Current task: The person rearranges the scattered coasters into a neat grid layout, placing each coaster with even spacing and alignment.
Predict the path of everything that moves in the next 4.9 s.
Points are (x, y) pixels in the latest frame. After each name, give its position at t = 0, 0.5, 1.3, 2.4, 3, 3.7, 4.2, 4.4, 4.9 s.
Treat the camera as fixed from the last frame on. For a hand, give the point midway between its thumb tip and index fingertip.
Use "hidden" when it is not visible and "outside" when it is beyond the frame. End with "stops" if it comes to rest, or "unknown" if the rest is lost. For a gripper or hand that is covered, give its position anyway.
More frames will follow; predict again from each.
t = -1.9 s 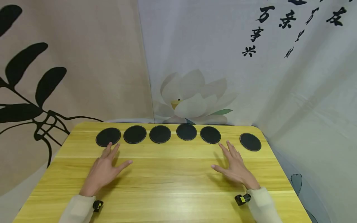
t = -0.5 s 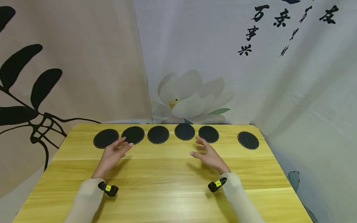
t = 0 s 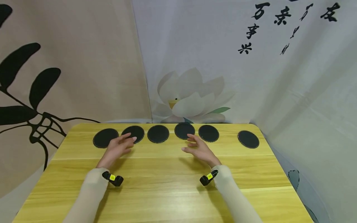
round black coaster: (158, 134) (158, 134) (158, 134) (158, 134) (158, 135) (159, 137) (158, 141) (158, 144) (158, 151)
left hand: (129, 135) (138, 131) (142, 128) (147, 130) (146, 131) (147, 133) (146, 137) (146, 139) (145, 147)
right hand: (182, 141) (174, 137) (167, 131) (163, 130) (163, 130) (164, 133) (164, 137) (164, 140) (165, 148)

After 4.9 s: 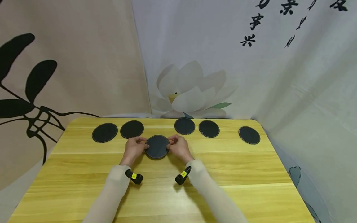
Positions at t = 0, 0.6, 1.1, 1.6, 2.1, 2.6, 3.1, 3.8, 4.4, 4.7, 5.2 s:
round black coaster: (157, 147) (154, 153) (153, 156) stops
left hand: (145, 142) (141, 150) (140, 153) (140, 154) (140, 154) (138, 149) (143, 141) (158, 130) (166, 124) (169, 123) (173, 124)
right hand: (164, 143) (161, 149) (161, 152) (161, 152) (160, 152) (162, 147) (169, 140) (182, 129) (188, 124) stops

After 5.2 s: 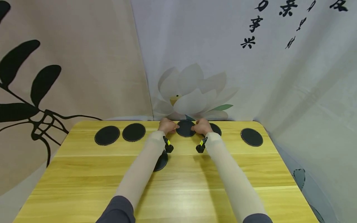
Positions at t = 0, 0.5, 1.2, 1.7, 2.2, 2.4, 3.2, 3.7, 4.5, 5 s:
round black coaster: (186, 129) (186, 128) (186, 128) (187, 128) (187, 129) (186, 131) (182, 140) (181, 149) (180, 156) (180, 157)
left hand: (174, 126) (174, 126) (174, 127) (175, 125) (176, 126) (176, 128) (172, 137) (170, 145) (169, 152) (169, 153)
right hand: (190, 127) (192, 129) (190, 127) (190, 126) (190, 126) (191, 128) (187, 138) (185, 146) (185, 153) (184, 153)

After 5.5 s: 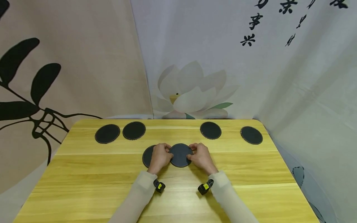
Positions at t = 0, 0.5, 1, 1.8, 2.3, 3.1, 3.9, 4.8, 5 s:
left hand: (169, 151) (168, 148) (176, 137) (192, 126) (198, 127) (199, 130) stops
right hand: (185, 151) (185, 149) (195, 137) (214, 129) (215, 129) (214, 131) (215, 130) (214, 132) (214, 133)

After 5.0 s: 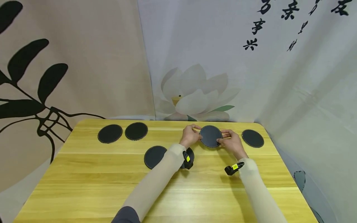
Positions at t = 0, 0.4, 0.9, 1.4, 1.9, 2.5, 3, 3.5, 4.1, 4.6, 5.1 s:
round black coaster: (210, 136) (210, 140) (208, 147) (207, 153) (207, 155) stops
left hand: (199, 133) (198, 137) (196, 145) (194, 150) (193, 151) (192, 152) (192, 152) (198, 151) (208, 157) stops
right hand: (216, 135) (215, 139) (214, 146) (212, 150) (212, 153) (211, 153) (210, 153) (210, 150) (221, 142) (232, 139) (243, 137)

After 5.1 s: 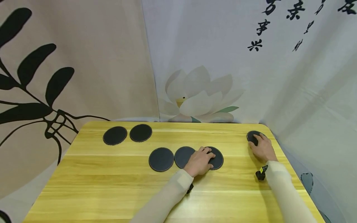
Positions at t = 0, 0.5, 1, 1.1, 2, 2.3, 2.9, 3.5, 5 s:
round black coaster: (258, 139) (258, 140) (257, 141) (256, 141) (252, 147) (250, 149) (247, 152) (244, 160) (243, 164)
left hand: (211, 161) (212, 160) (211, 160) (211, 160) (211, 159) (211, 159) (211, 158) (211, 158) (230, 154)
right hand: (248, 138) (250, 138) (249, 140) (249, 140) (245, 146) (243, 148) (239, 152) (236, 159) (248, 157)

